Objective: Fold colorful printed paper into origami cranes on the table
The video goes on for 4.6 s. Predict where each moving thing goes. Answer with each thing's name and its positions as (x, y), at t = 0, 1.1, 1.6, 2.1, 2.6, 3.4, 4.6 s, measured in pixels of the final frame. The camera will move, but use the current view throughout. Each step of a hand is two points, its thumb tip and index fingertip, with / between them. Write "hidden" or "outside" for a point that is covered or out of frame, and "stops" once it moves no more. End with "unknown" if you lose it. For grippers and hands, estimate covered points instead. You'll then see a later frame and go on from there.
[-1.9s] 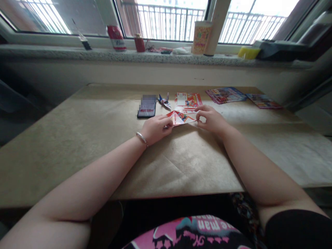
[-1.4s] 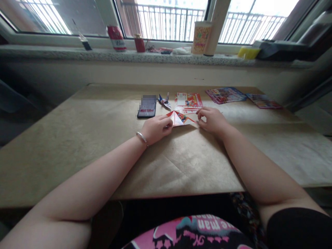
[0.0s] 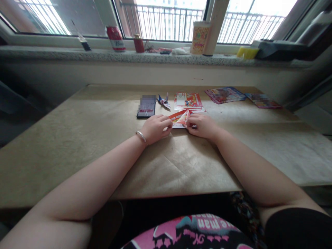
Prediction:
partly folded colorful printed paper: (179, 120) (183, 128) (181, 128) (180, 121) (179, 122) (181, 123) (188, 125)
left hand: (171, 127)/(170, 129) (172, 135)/(175, 134) (172, 131)/(175, 127) (173, 132)/(174, 128) (171, 129)/(169, 129) (170, 130)/(175, 128) (173, 137)/(180, 128)
right hand: (190, 128)/(189, 130) (189, 124)/(186, 124) (188, 126)/(187, 123) (187, 126)/(185, 124) (185, 128)/(183, 127) (188, 129)/(188, 129) (193, 123)/(192, 124)

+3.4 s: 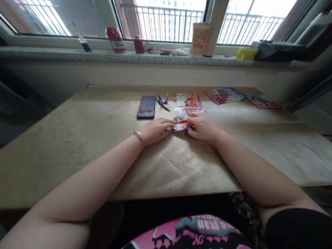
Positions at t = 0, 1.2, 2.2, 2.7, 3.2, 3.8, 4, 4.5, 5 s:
partly folded colorful printed paper: (181, 124) (188, 125) (186, 126) (186, 126) (186, 125) stops
left hand: (170, 130)/(175, 129) (173, 137)/(179, 129) (175, 139)/(182, 131) (176, 138)/(179, 131) stops
right hand: (188, 129)/(188, 130) (192, 124)/(192, 124) (184, 127)/(186, 125) (185, 124)/(188, 125) (185, 125)/(189, 126) (183, 126)/(186, 127) stops

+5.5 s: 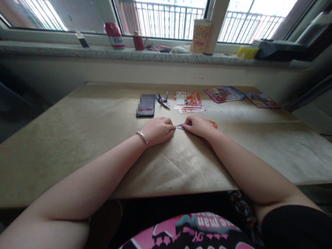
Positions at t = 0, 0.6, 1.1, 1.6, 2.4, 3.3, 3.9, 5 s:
partly folded colorful printed paper: (184, 126) (183, 126) (183, 126) (183, 126) (183, 126) (184, 121) (181, 116) (180, 114)
left hand: (174, 131)/(174, 130) (173, 132)/(177, 130) (174, 132)/(178, 130) (174, 131)/(177, 130) (169, 130)/(172, 130) (176, 136)/(180, 130) (178, 138)/(180, 129) (178, 140)/(180, 132)

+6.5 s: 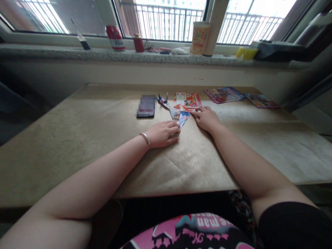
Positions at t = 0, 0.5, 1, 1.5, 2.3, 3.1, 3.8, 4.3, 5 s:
partly folded colorful printed paper: (180, 116) (180, 119) (176, 122) (178, 122) (178, 125) (188, 120) (186, 121) (179, 124) (180, 123)
left hand: (178, 140)/(180, 133) (174, 132)/(171, 133) (173, 128)/(172, 128) (172, 128)/(170, 129) (173, 128)/(171, 129) (169, 125)/(167, 127) (170, 124)/(168, 122) (173, 129)/(169, 130) (171, 132)/(168, 133)
right hand: (195, 116)/(190, 112) (189, 120)/(185, 118) (178, 128)/(177, 129) (186, 125)/(184, 127) (184, 127)/(183, 128) (196, 119)/(196, 119) (194, 121)/(194, 121) (185, 126)/(183, 127) (192, 120)/(189, 121)

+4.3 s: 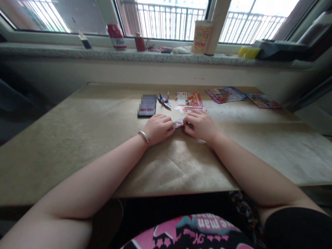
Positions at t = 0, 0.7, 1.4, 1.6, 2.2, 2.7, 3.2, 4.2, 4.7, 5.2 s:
partly folded colorful printed paper: (180, 124) (181, 123) (179, 131) (182, 131) (181, 132) stops
left hand: (174, 128)/(170, 130) (173, 131)/(170, 132) (175, 138)/(179, 123) (176, 141)/(180, 125) (178, 140)/(177, 121) (177, 141)/(177, 121) (177, 141)/(177, 120) (174, 133)/(176, 132) (177, 139)/(178, 123) (174, 134)/(175, 124)
right hand: (187, 125)/(185, 126) (194, 120)/(190, 121) (194, 121)/(190, 122) (196, 121)/(191, 121) (187, 123)/(183, 125) (191, 116)/(194, 129) (187, 142)/(181, 124) (186, 129)/(182, 119) (178, 141)/(176, 121) (183, 132)/(186, 131)

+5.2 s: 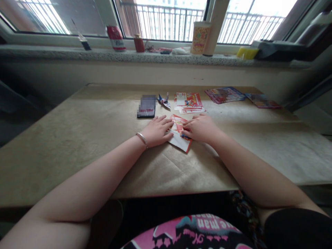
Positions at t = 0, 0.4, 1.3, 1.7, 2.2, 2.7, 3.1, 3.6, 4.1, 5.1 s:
partly folded colorful printed paper: (179, 134) (182, 129) (180, 127) (178, 128) (179, 127) (178, 126) (178, 126) (177, 120) stops
left hand: (173, 134)/(175, 124) (175, 135)/(178, 130) (175, 135)/(178, 127) (173, 134)/(169, 130) (174, 139)/(178, 127) (177, 139)/(177, 126) (174, 137)/(176, 126) (167, 126)/(164, 127) (164, 121)/(165, 115) (168, 128)/(173, 122)
right hand: (182, 132)/(185, 131) (186, 128)/(187, 123) (185, 128)/(183, 125) (185, 129)/(185, 127) (188, 128)/(184, 123) (186, 136)/(181, 131) (190, 131)/(185, 133) (196, 127)/(195, 129) (187, 123)/(193, 124) (188, 128)/(186, 129)

